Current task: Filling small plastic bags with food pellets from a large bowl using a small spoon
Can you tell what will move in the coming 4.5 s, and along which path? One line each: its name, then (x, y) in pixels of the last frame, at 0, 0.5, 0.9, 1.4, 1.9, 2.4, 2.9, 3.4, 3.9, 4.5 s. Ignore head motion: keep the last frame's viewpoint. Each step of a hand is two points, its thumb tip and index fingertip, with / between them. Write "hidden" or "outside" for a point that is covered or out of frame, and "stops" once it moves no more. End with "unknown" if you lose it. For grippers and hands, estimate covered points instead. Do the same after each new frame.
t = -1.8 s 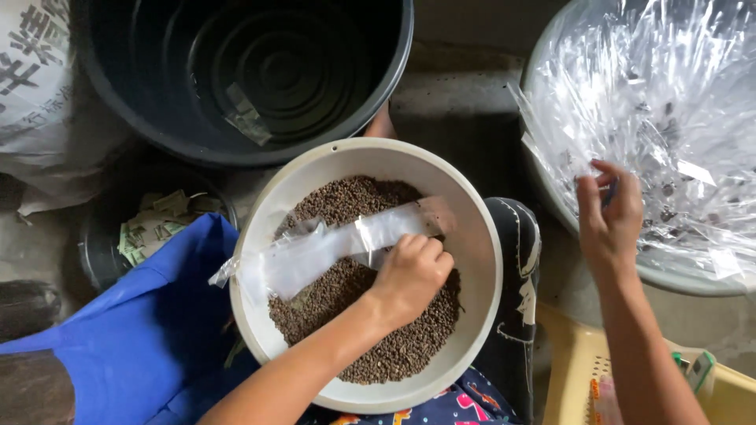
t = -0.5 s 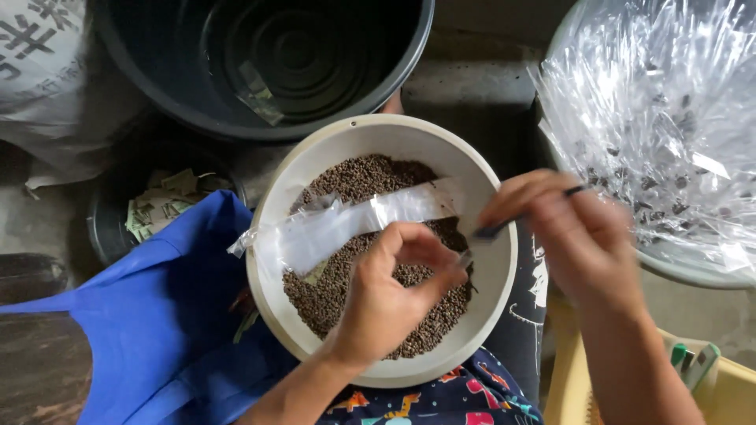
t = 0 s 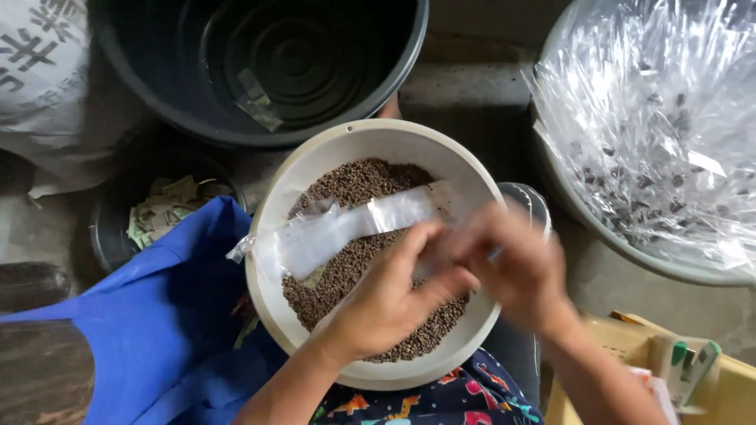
small blue spoon: (494, 253) (462, 255) (440, 257) (459, 259) (623, 182) (448, 231) (430, 240) (472, 227) (553, 211) (472, 229)
small clear plastic bag: (431, 260) (437, 248) (414, 251) (416, 224) (614, 144) hidden hidden hidden hidden hidden
small clear plastic bag: hidden hidden hidden hidden (383, 210) (411, 237) (389, 311) (430, 262) (458, 231) (444, 219)
left hand: (457, 278)/(453, 256) (414, 250)/(431, 236) (418, 248)/(421, 237) (400, 202)/(415, 203) (438, 212)/(442, 210) (448, 228)/(455, 217) (401, 302)/(367, 286) (446, 256)/(428, 217) (423, 257)/(430, 269) (442, 241)/(446, 245)
right hand: (475, 241)/(468, 235) (444, 262)/(429, 236) (414, 266)/(418, 254) (427, 247)/(422, 243) (605, 175)/(619, 170) (449, 234)/(433, 204) (430, 233)/(426, 251) (471, 240)/(462, 225) (519, 215)/(515, 220) (451, 224)/(459, 224)

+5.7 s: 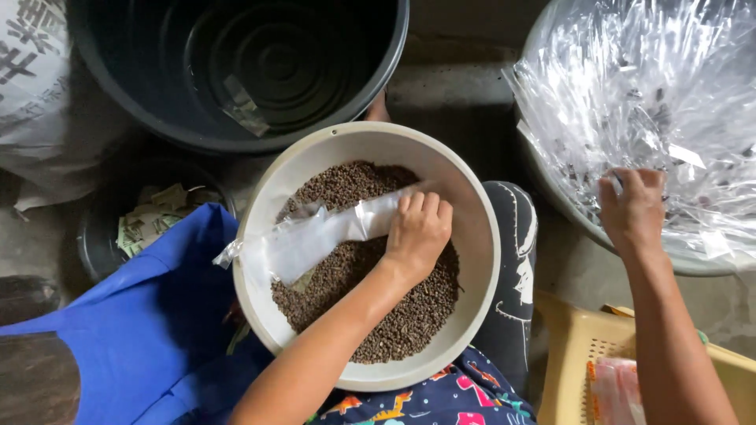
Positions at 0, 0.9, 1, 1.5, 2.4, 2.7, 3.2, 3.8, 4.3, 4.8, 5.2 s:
small blue spoon: (618, 187) (441, 262) (433, 245) (406, 251) (414, 311) (418, 340) (433, 267) (545, 212) (618, 176) (409, 235) (428, 250)
small clear plastic bag: (378, 215) (414, 228) (399, 245) (318, 307) (427, 258) (381, 274) (400, 251) (371, 203) (541, 151) stops
small clear plastic bag: hidden hidden hidden hidden hidden hidden hidden hidden (381, 249) (391, 262) (364, 315)
left hand: (435, 217)/(441, 215) (429, 237)/(431, 229) (429, 244)/(436, 231) (385, 315)/(344, 299) (406, 285)/(414, 275) (378, 227)/(383, 210) (406, 251)/(409, 242) (339, 169)/(341, 169) (437, 244)/(443, 251) (423, 326)/(407, 309) (403, 325)/(383, 309)
right hand: (602, 182)/(620, 171) (452, 249)/(441, 204) (425, 257)/(414, 231) (403, 247)/(400, 264) (488, 223)/(491, 219) (404, 328)/(396, 319) (410, 269)/(415, 264) (427, 272)/(421, 273) (602, 169)/(603, 159) (405, 257)/(380, 244) (430, 231)/(422, 256)

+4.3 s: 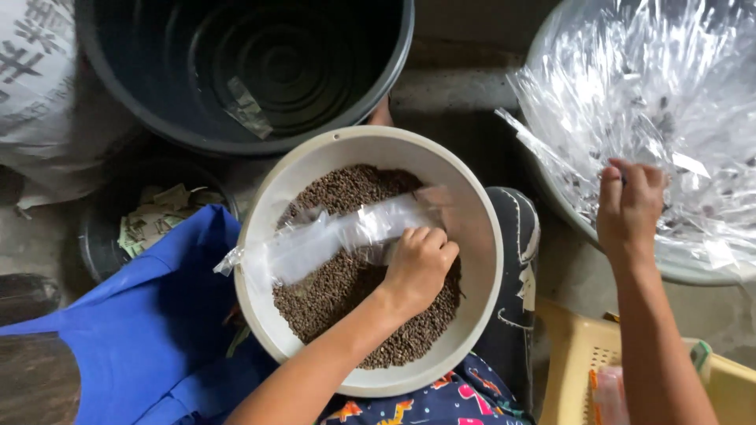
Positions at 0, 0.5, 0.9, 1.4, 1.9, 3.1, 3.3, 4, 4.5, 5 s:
small blue spoon: (622, 179) (412, 236) (432, 252) (459, 263) (497, 278) (456, 264) (486, 278) (461, 246) (400, 266) (411, 289)
small clear plastic bag: (384, 250) (397, 265) (368, 317) (399, 273) (419, 244) (415, 237) (402, 201) hidden hidden hidden
small clear plastic bag: hidden hidden hidden hidden hidden hidden hidden (420, 240) (342, 321) (401, 271)
left hand: (440, 246)/(446, 253) (429, 330)/(413, 313) (407, 327)/(386, 311) (434, 284)/(397, 256) (384, 232)/(392, 228) (405, 216)/(414, 223) (355, 151)/(362, 146) (447, 239)/(450, 225) (386, 331)/(343, 311) (436, 277)/(408, 241)
right hand: (607, 172)/(608, 162) (408, 258)/(384, 245) (434, 233)/(425, 258) (417, 293)/(407, 256) (510, 280)/(458, 283) (431, 259)/(421, 256) (473, 270)/(468, 264) (474, 236)/(455, 216) (399, 267)/(397, 281) (448, 270)/(432, 249)

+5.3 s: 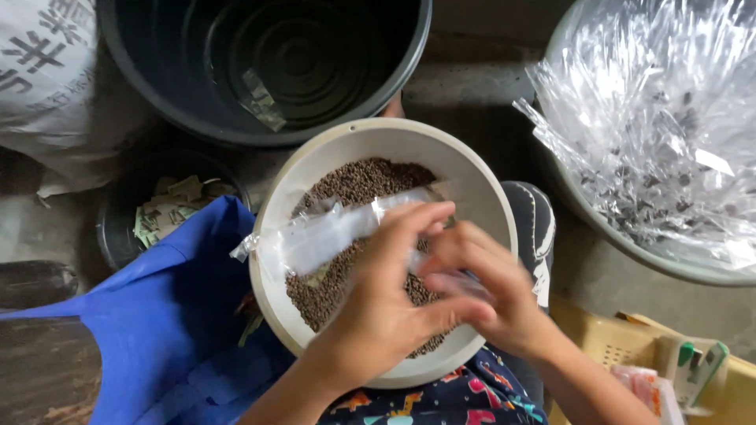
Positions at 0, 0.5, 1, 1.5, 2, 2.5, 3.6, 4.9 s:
small blue spoon: (427, 297) (445, 333) (446, 258) (475, 254) (580, 216) (658, 187) (439, 251) hidden
small clear plastic bag: (443, 274) (400, 262) (412, 255) (437, 238) (429, 195) (640, 154) hidden hidden
small clear plastic bag: hidden hidden hidden hidden hidden hidden (379, 307) (441, 247)
left hand: (475, 304)/(451, 227) (400, 240)/(412, 219) (416, 248)/(415, 233) (437, 251)/(439, 244) (414, 148)/(414, 155) (462, 219)/(460, 215) (416, 317)/(397, 303) (409, 254)/(430, 237)
right hand: (445, 300)/(430, 274) (425, 314)/(414, 305) (424, 271)/(422, 261) (441, 246)/(433, 237) (455, 255)/(446, 268) (635, 180)/(638, 180) (444, 228)/(434, 249) (443, 253)/(431, 240)

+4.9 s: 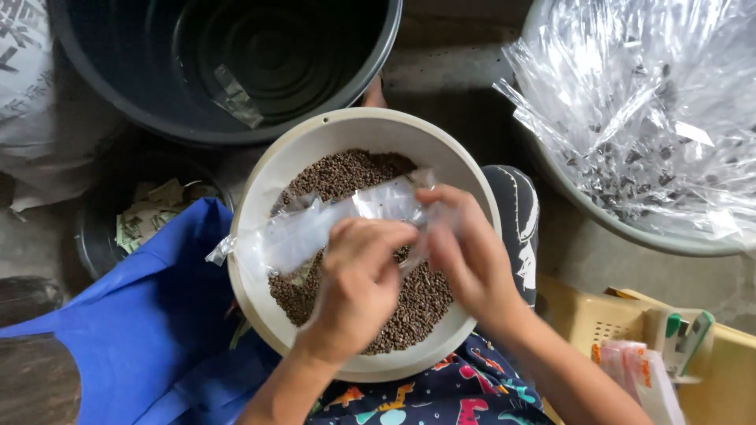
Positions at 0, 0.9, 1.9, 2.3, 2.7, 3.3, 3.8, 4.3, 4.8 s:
small blue spoon: hidden hidden (433, 238) (390, 249) (437, 246) hidden hidden (438, 240) (522, 199)
small clear plastic bag: (422, 236) (381, 241) hidden hidden hidden hidden hidden hidden hidden
small clear plastic bag: hidden hidden (397, 239) (344, 324) (394, 292) (422, 249) (413, 240) (401, 250) (353, 203)
left hand: (391, 246)/(409, 227) (355, 224)/(352, 218) (420, 236)/(428, 223) (345, 328)/(274, 309) (424, 294)/(399, 260) (406, 279)/(412, 267) (388, 253)/(408, 241) (395, 269)/(391, 241) (315, 135)/(323, 141)
right hand: (424, 243)/(412, 230) (403, 273)/(401, 275) (433, 243)/(416, 224) (386, 256)/(385, 264) (449, 219)/(435, 239) (462, 218)/(460, 217) (423, 241)/(409, 235) (407, 256)/(406, 251) (410, 266)/(410, 269)

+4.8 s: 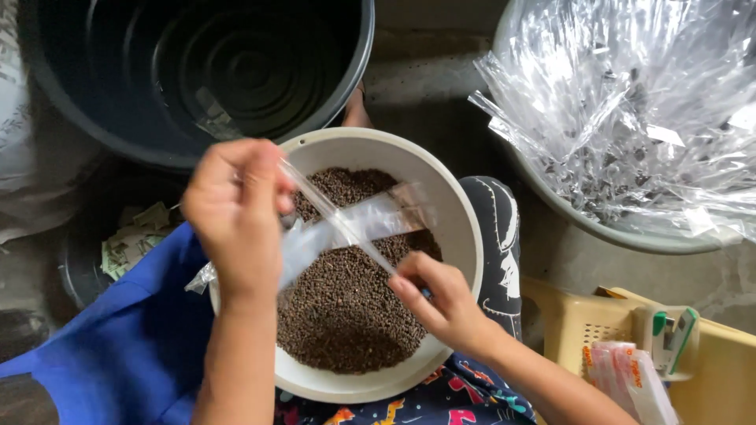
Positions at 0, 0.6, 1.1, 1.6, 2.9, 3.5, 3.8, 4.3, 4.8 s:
small blue spoon: (505, 209) (589, 165) (381, 242) (415, 261) (427, 235) (447, 244) (473, 262) (592, 168) (383, 254)
small clear plastic bag: (337, 218) (557, 141) hidden hidden hidden hidden hidden hidden hidden
small clear plastic bag: hidden (364, 211) (303, 309) (374, 315) (391, 228) (405, 239) (381, 193) (564, 133) hidden
small clear plastic bag: hidden hidden hidden hidden hidden hidden hidden (360, 219) (313, 319)
left hand: (295, 155)/(303, 159) (420, 218)/(423, 212) (327, 359)/(274, 347) (405, 323)/(379, 288) (384, 258)/(393, 255) (403, 252)/(409, 245) (322, 138)/(320, 126) (416, 219)/(424, 211) (342, 373)/(278, 364)
right hand: (397, 278)/(398, 281) (570, 163)/(544, 173) (376, 257)/(373, 262) (425, 233)/(414, 257) (400, 239)/(410, 237) (405, 242)/(405, 230) (446, 245)/(446, 243) (572, 161)/(560, 161) (378, 269)/(374, 271)

